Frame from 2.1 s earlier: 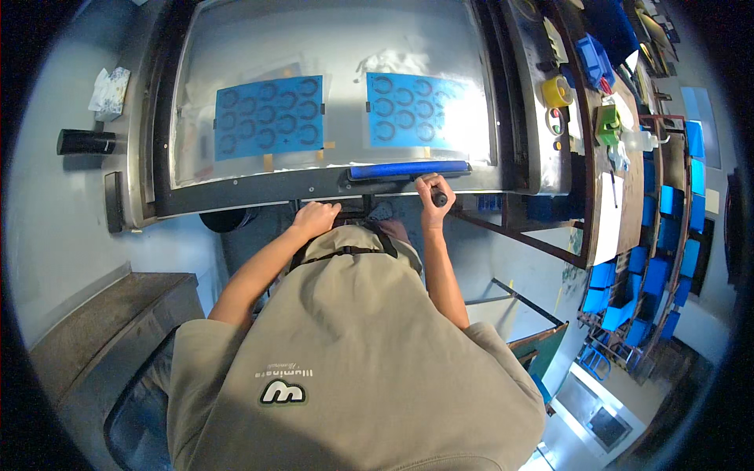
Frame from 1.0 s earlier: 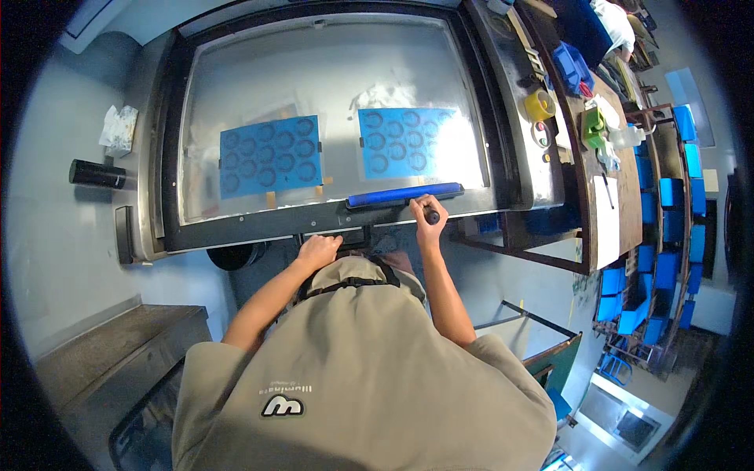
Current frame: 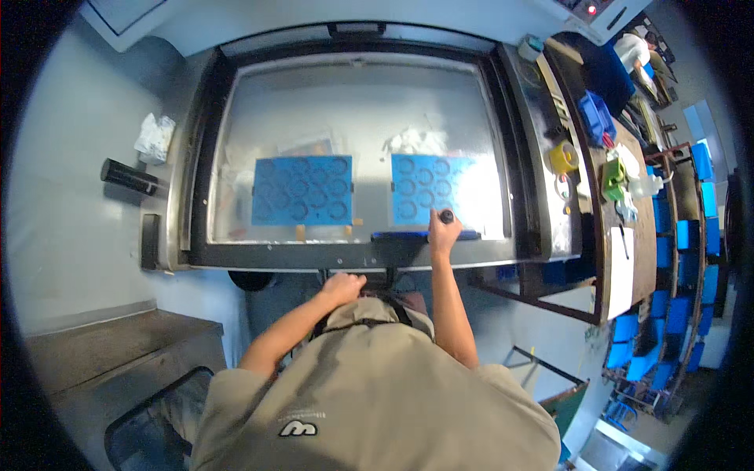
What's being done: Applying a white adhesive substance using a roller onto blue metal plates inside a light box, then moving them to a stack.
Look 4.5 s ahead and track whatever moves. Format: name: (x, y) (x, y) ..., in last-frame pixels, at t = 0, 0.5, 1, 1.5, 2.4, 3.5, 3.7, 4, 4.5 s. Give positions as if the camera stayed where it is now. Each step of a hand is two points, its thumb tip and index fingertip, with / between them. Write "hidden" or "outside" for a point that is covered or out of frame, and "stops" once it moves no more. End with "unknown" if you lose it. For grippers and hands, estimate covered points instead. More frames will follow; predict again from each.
blue roller with black handle: (428, 235) (424, 234) (424, 235) (425, 237) (435, 181) (313, 137) (302, 225) (299, 135) (296, 166)
left hand: (358, 291)/(358, 283) (401, 444)/(504, 447) unknown
right hand: (433, 210)/(436, 220) (432, 206)/(436, 216) (437, 206)/(438, 216) (434, 203)/(435, 214) (439, 144)/(441, 147) (299, 128)/(310, 135) (293, 185)/(298, 189) (292, 125)/(300, 128) (291, 139)/(297, 139)

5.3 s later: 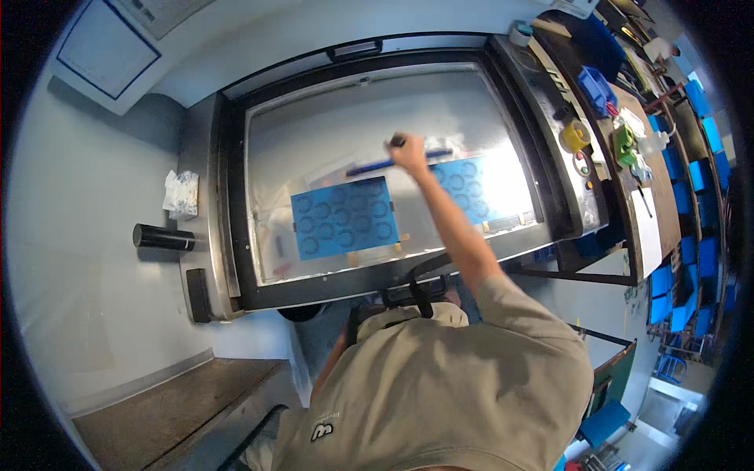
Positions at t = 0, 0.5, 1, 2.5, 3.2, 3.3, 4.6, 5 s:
blue roller with black handle: (399, 160) (471, 216) (468, 186) (330, 156) (405, 168) (429, 144) (556, 240) (486, 240)
left hand: (347, 366)/(348, 367) (372, 338)/(372, 340) (446, 288)/(466, 276) (324, 346)/(328, 339) (341, 339)/(341, 343) (346, 341)/(348, 343) (385, 363)/(389, 357) (402, 338)/(404, 322)
right hand: (384, 143)/(391, 144) (471, 175)/(472, 176) (473, 162)/(479, 167) (315, 156)/(325, 159) (391, 143)/(398, 148) (421, 126)/(427, 132) (573, 191)/(584, 182) (490, 227)/(494, 227)

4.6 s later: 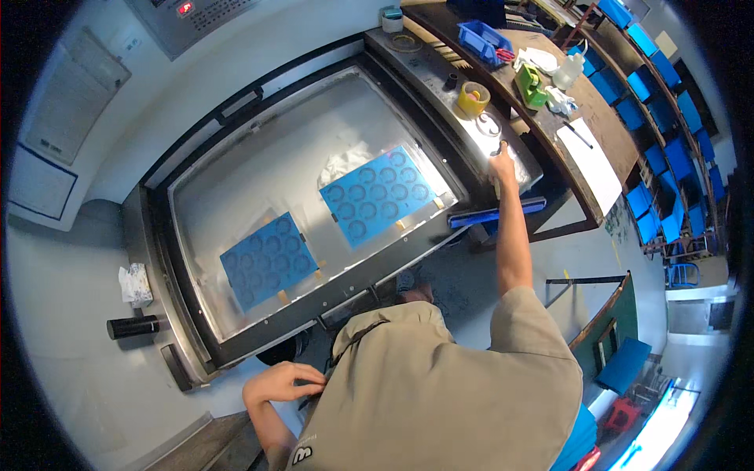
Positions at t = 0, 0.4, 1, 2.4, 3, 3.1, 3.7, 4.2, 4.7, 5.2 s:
blue roller with black handle: (497, 212) (420, 238) (405, 241) hidden (390, 243) stops
black-framed translucent light box lid: hidden (268, 117) (268, 117) (271, 124) (206, 82) (203, 81) (203, 95) stops
blue metal plate: hidden hidden (265, 247) (265, 247) (265, 247) (265, 247) (265, 246) (265, 242) (279, 234) (335, 220)
left hand: (319, 391)/(324, 385) (331, 365)/(333, 348) (339, 339)/(334, 324) (180, 262)/(163, 212) unknown
right hand: (491, 159)/(503, 144) (414, 227)/(419, 224) (425, 259)/(435, 253) (341, 317)/(347, 299) (304, 273)/(303, 250) (303, 266)/(306, 239) (308, 246)/(313, 237) (295, 232)/(300, 232) (302, 221)/(300, 207) (383, 205)/(378, 193)

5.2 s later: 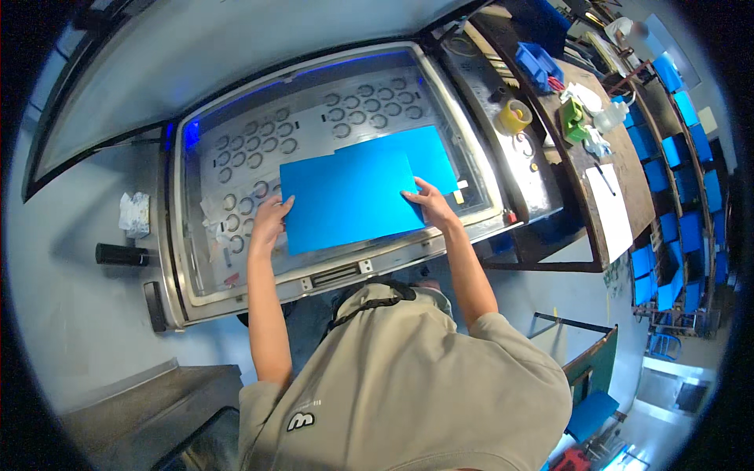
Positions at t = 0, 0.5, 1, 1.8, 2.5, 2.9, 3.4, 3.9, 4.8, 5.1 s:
blue metal plate: (351, 198) (385, 177) (402, 165) (435, 255) (449, 304) (463, 360) (451, 362) stops
blue metal plate: (421, 159) (421, 159) (400, 166) (437, 255) (460, 304) (467, 360) (454, 362) stops
left hand: (292, 196)/(294, 198) (342, 182)/(336, 183) (355, 172)/(349, 185) (379, 228)/(392, 223) (404, 329)/(419, 305) (325, 347)/(334, 346) (237, 186)/(224, 203) (246, 191)/(232, 203) (261, 190)/(249, 207) (263, 201)/(250, 216)
right hand: (404, 193)/(401, 181) (430, 157)/(436, 155) (455, 144)/(454, 136) (493, 367)/(480, 305) (472, 355)/(461, 347) (472, 381)/(466, 389) (454, 390)/(446, 400) (452, 389)/(448, 400) (457, 389)/(453, 397) (457, 391)/(453, 394)

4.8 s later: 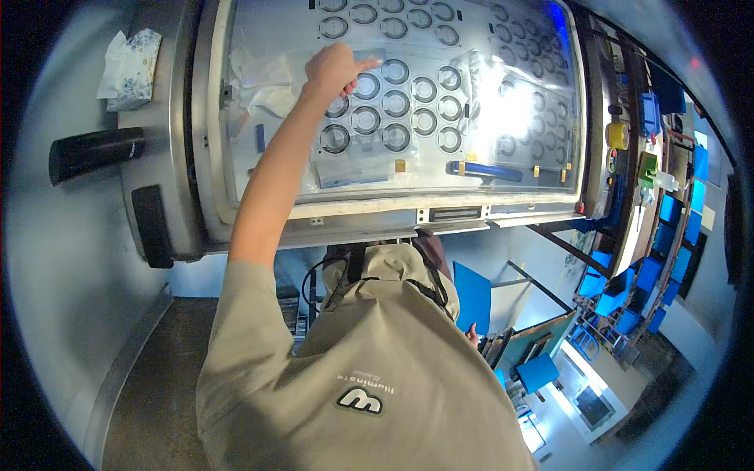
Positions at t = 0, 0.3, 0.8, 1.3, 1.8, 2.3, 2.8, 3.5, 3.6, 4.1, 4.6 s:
blue metal plate: (472, 298) (473, 300) (462, 306) (449, 310) (452, 315) (446, 307) (443, 313) (453, 305) (453, 307) (444, 307) (445, 307)
blue metal plate: (472, 298) (473, 300) (462, 306) (449, 310) (452, 315) (446, 307) (443, 313) (453, 305) (453, 307) (444, 307) (445, 307)
left hand: (382, 68)/(351, 84) (380, 84)/(349, 98) (380, 169)/(348, 174) (442, 156)/(412, 164) (427, 158)/(414, 168) (425, 153)/(414, 161) (434, 154)/(417, 162) (473, 276)/(491, 271) (476, 289)/(492, 284) (480, 164)/(456, 181) (477, 161)/(451, 184)
right hand: (475, 324)/(471, 331) (474, 326)/(470, 328) (461, 330)/(457, 329) (446, 332)/(441, 335) (454, 339)/(443, 338) (449, 328)/(443, 329) (436, 334)/(433, 335) (453, 324)/(449, 327) (452, 324)/(449, 326) (443, 327)/(439, 323) (442, 325)/(437, 323)

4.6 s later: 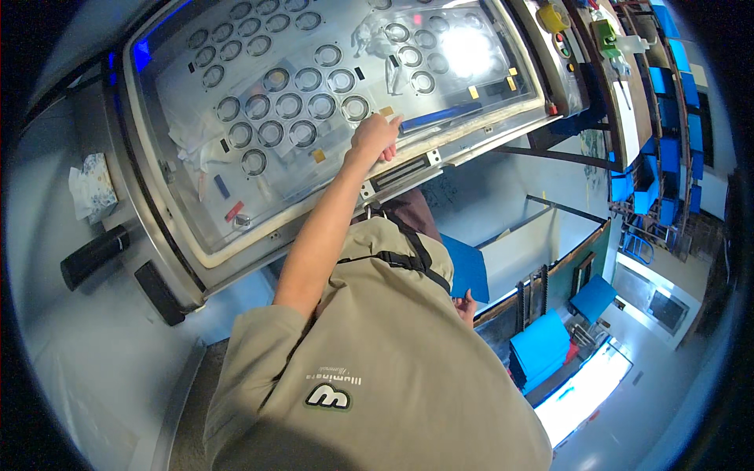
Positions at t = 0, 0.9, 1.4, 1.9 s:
blue metal plate: (467, 268) (464, 276) (463, 289) (518, 262)
blue metal plate: (467, 268) (464, 276) (463, 289) (518, 262)
left hand: (404, 114)/(391, 148) (382, 123)/(364, 151) (412, 181)/(377, 195) (470, 234)/(492, 221)
right hand: (470, 288)/(464, 287) (467, 294)/(462, 294) (464, 306)/(461, 306) (525, 283)/(525, 280)

